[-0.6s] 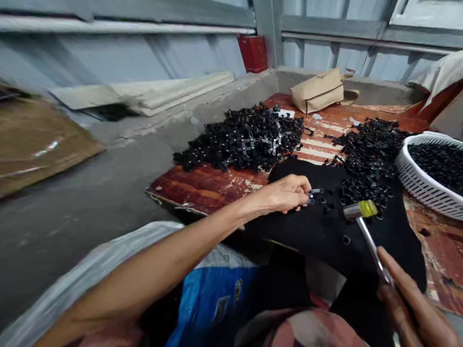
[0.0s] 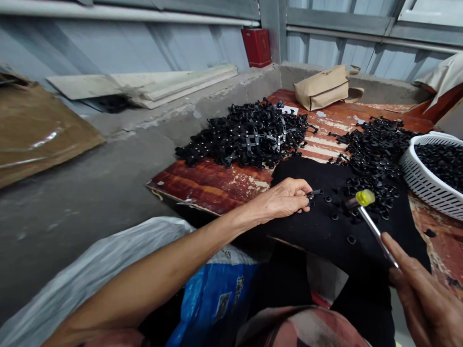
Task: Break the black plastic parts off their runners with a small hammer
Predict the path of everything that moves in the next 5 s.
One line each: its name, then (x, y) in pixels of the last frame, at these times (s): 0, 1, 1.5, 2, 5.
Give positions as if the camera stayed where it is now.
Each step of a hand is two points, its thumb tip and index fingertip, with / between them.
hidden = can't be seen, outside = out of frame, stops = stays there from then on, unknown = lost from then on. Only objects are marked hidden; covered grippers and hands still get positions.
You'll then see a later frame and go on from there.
small hammer with yellow tip: (370, 222) (391, 226) (379, 211) (367, 195) (383, 231)
black plastic runner: (312, 197) (317, 200) (318, 200) (317, 200) (326, 210)
left hand: (306, 203)/(314, 202) (326, 194)/(322, 201) (324, 195)/(322, 202) (325, 196)/(319, 203) (327, 210)/(328, 206)
right hand: (396, 281)/(388, 242) (406, 285)/(404, 248) unknown

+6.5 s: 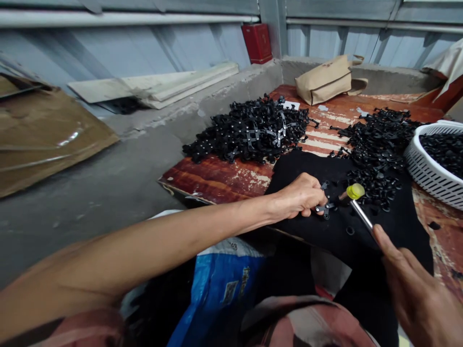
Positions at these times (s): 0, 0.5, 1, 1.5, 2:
small hammer with yellow tip: (362, 212) (371, 200) (382, 186) (410, 206) (419, 245)
black plastic runner: (324, 201) (322, 204) (343, 224) (331, 242) (338, 248)
left hand: (324, 203)/(321, 201) (328, 201)/(332, 180) (335, 214)/(337, 207) (342, 228)/(331, 239) (350, 232)/(338, 244)

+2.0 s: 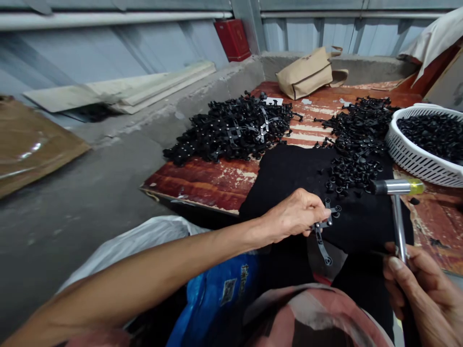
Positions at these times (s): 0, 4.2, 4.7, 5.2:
small hammer with yellow tip: (398, 218) hidden hidden (394, 228)

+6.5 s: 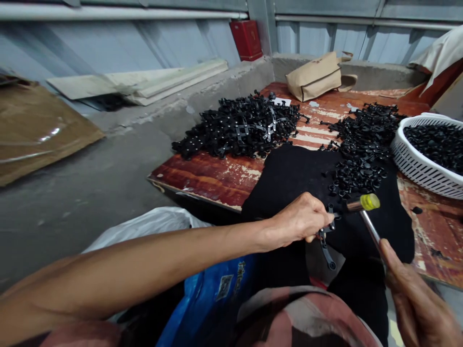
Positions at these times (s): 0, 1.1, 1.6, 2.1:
black plastic runner: (325, 234) (308, 187) stops
left hand: (336, 220)/(324, 234) (315, 175)/(311, 180) stops

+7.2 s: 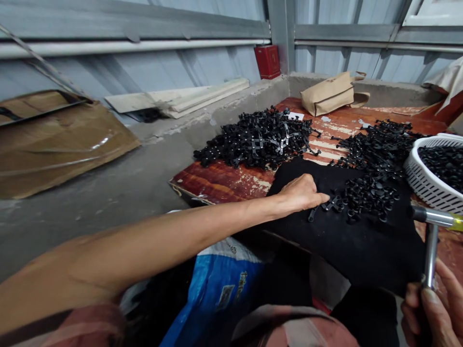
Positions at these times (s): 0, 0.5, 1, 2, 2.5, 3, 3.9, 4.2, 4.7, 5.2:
small hammer with yellow tip: hidden hidden (416, 245) (405, 234) (399, 235) (398, 235) (394, 234) stops
black plastic runner: (320, 202) (311, 201) (338, 211) (321, 204) (324, 203) stops
left hand: (325, 198)/(314, 197) (319, 195)/(316, 190) (351, 207)/(347, 202) (333, 198)/(326, 204) (335, 197)/(327, 200) (334, 197)/(325, 198) (335, 197)/(326, 193) stops

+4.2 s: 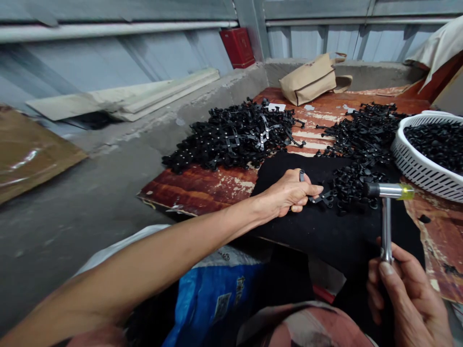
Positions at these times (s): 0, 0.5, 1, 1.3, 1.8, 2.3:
small hammer with yellow tip: (386, 221) (385, 220) (385, 221) (375, 219) (356, 201) hidden
right hand: (380, 261)/(378, 246) (380, 261)/(378, 246) (380, 259)/(377, 245) (383, 264)/(375, 240) (391, 264)/(375, 221) unknown

